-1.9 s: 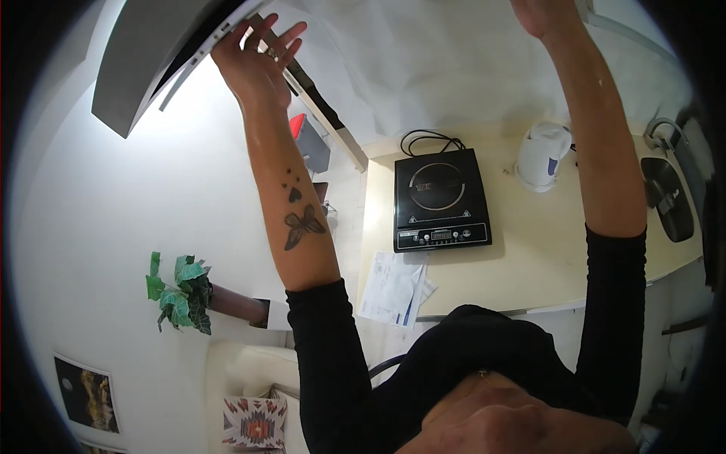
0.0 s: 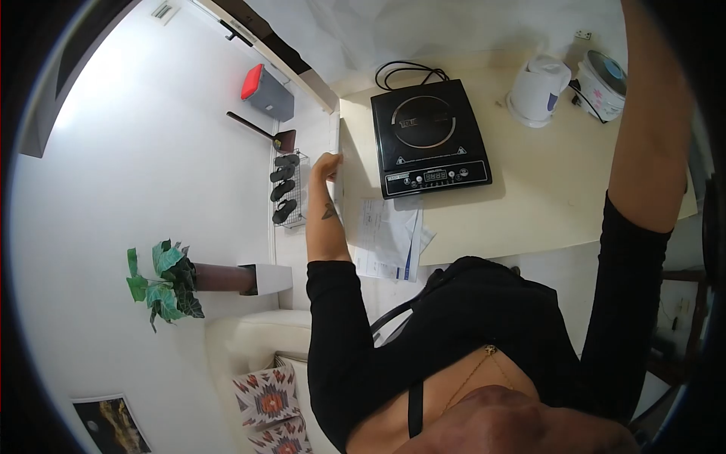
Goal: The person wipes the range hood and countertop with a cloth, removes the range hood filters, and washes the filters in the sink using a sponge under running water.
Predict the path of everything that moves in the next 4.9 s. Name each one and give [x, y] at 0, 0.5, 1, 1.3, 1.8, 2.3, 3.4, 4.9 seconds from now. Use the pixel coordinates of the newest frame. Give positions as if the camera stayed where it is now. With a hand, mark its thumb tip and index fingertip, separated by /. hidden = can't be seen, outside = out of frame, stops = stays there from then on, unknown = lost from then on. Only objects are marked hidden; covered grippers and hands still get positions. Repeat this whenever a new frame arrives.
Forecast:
gray metal mesh range hood filter: [338, 182] [320, 179] [300, 177] [286, 176] [288, 165] [305, 180] [690, 126] [658, 147]
gray metal mesh range hood filter: hidden hidden hidden hidden outside [647, 150] hidden [668, 155]
dark green cloth: [656, 149] [656, 149] [656, 149] [656, 149] [656, 149] hidden hidden [633, 140]

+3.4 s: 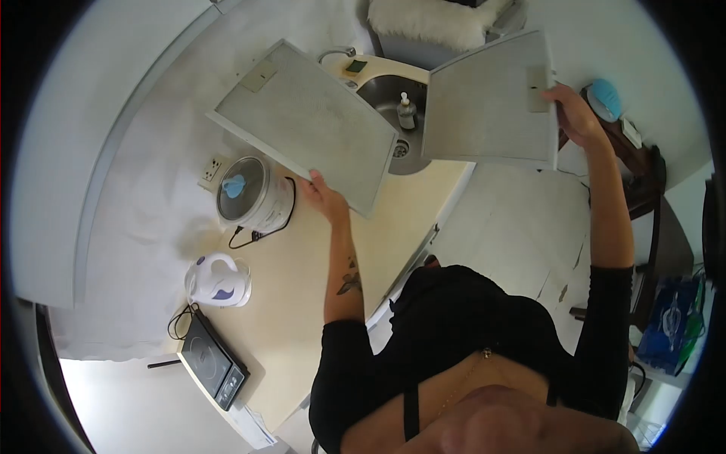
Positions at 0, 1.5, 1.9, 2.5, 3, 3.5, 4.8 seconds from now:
gray metal mesh range hood filter: [309, 123] [352, 158] stops
gray metal mesh range hood filter: [490, 104] [376, 141] [363, 147] [363, 147] [363, 147] [363, 147] hidden
dark green cloth: hidden [332, 175] [373, 291] [280, 387] [262, 441] [242, 363] [165, 395]
stack of white papers: [252, 427] [252, 427] [252, 427] [252, 427] [252, 427] [251, 424] [263, 451]
left hand: [312, 173]/[309, 166] [350, 182]/[345, 180] [395, 267]/[369, 260] [358, 449]/[354, 446] [264, 447]/[275, 449] [264, 438]/[265, 436] outside
right hand: [548, 90]/[538, 88] [379, 123]/[371, 121] [367, 259]/[356, 251] [294, 365]/[279, 355] [282, 423]/[273, 427] [278, 337]/[269, 328] [180, 383]/[175, 381]

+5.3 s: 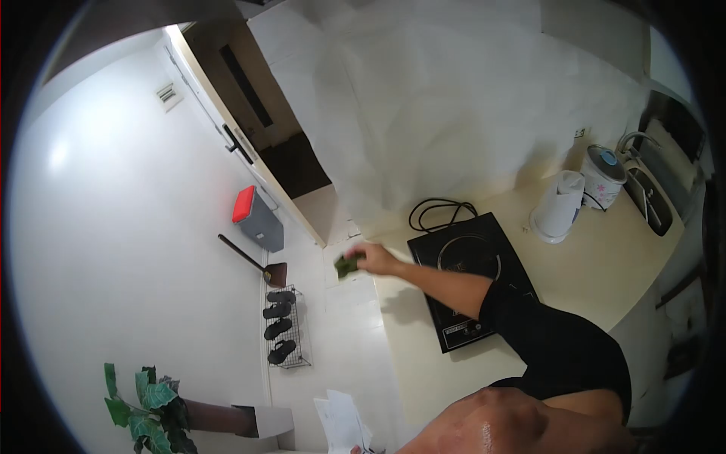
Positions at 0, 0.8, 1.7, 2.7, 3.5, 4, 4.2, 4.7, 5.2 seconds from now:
dark green cloth: [347, 264] outside outside hidden hidden outside [122, 160] [273, 53] [354, 159]
stack of white papers: [343, 422] [335, 416] [344, 406] outside outside outside [305, 444] [314, 433] [353, 424]
left hand: [363, 423]/[365, 422] [367, 409]/[369, 408] [377, 404]/[379, 404] outside outside outside outside [334, 453]/[330, 448] unknown
right hand: [357, 264]/[349, 255] [320, 1]/outside outside unknown

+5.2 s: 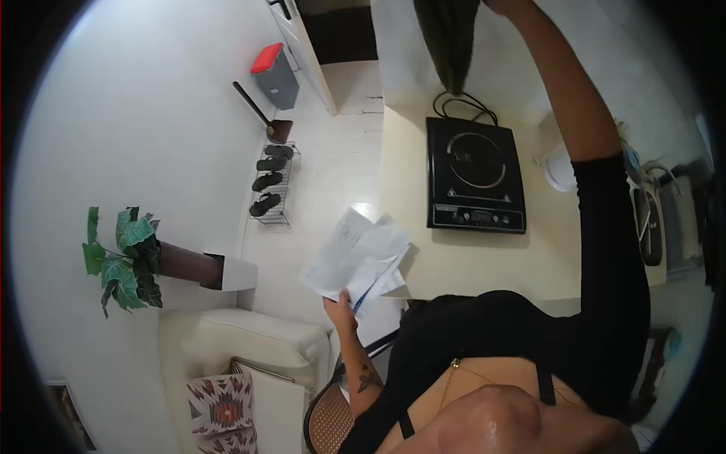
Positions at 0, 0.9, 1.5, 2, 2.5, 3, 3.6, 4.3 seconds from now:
dark green cloth: [417, 21] [452, 203] [433, 153] [465, 124] [417, 122] [469, 246] [617, 260] [588, 269]
stack of white papers: [320, 278] [427, 261] [425, 264] [425, 264] [413, 260] [409, 263] [423, 268] [423, 268]

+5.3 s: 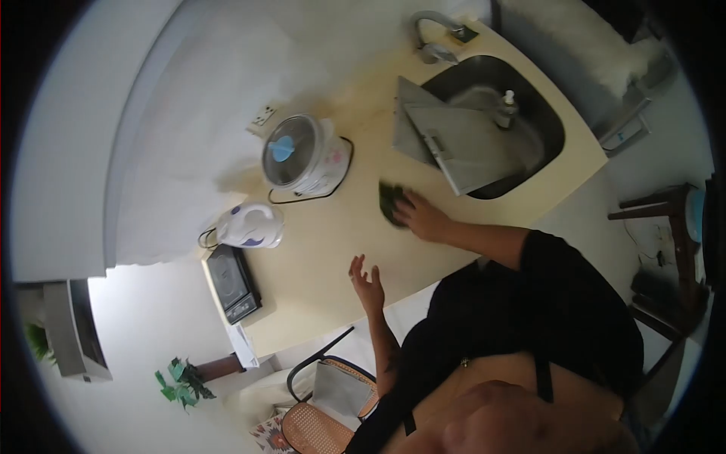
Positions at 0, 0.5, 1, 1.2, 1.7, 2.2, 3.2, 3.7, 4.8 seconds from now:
gray metal mesh range hood filter: [471, 148] [469, 143] [478, 112] [468, 108] [471, 111] [481, 110] [467, 124] [467, 130] [478, 133]
dark green cloth: [394, 202] [566, 158] stops
left hand: [376, 267]/[364, 256] [448, 175]/[440, 174] [472, 121]/[455, 117] [472, 105]/[454, 99] [460, 78]/[443, 83] [466, 59]/[464, 62] [433, 98]/[426, 103] [434, 113]/[421, 113] [456, 118]/[440, 120]
right hand: [415, 219]/[401, 208] [570, 164]/[570, 154] [454, 58]/[448, 62] [441, 50]/[438, 57] [446, 48]/[446, 51] [458, 47]/[457, 50] [498, 92]/[499, 94] [494, 90]/[497, 94] [457, 42]/[449, 29]

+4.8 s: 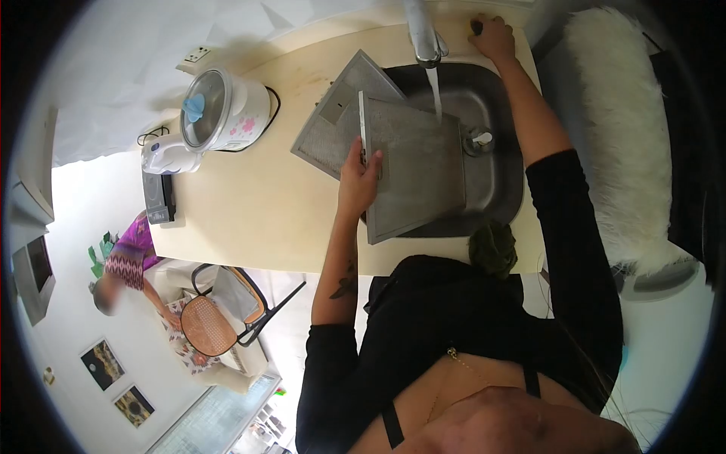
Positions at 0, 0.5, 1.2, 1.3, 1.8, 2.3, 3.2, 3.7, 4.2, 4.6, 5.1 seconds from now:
gray metal mesh range hood filter: [411, 165] [418, 175] [405, 161] [404, 162] [404, 169] [416, 164] [433, 159] [423, 159] [418, 138] [420, 145] [409, 160]
yellow and green sponge: [480, 25] [415, 102] [415, 110] [434, 119] [418, 95] [429, 108] [439, 95] [434, 135] [437, 143] [446, 134] [448, 127]
left hand: [378, 151]/[365, 138] [395, 150]/[386, 132] [391, 135]/[384, 120] [382, 137]/[377, 123] [380, 143]/[375, 129] [398, 134]/[397, 121] [431, 103]/[448, 107] [417, 87]/[429, 82] [400, 67]/[401, 63] [393, 82]/[391, 81] [379, 116]/[379, 106]
right hand: [472, 40]/[474, 19] [403, 102]/[413, 90] [416, 117]/[426, 99] [428, 120]/[436, 105] [414, 90]/[426, 83] [425, 97]/[431, 94] [448, 94]/[456, 87] [443, 122]/[446, 117] [437, 140]/[445, 135] [441, 126]/[449, 123] [447, 124]/[451, 119]

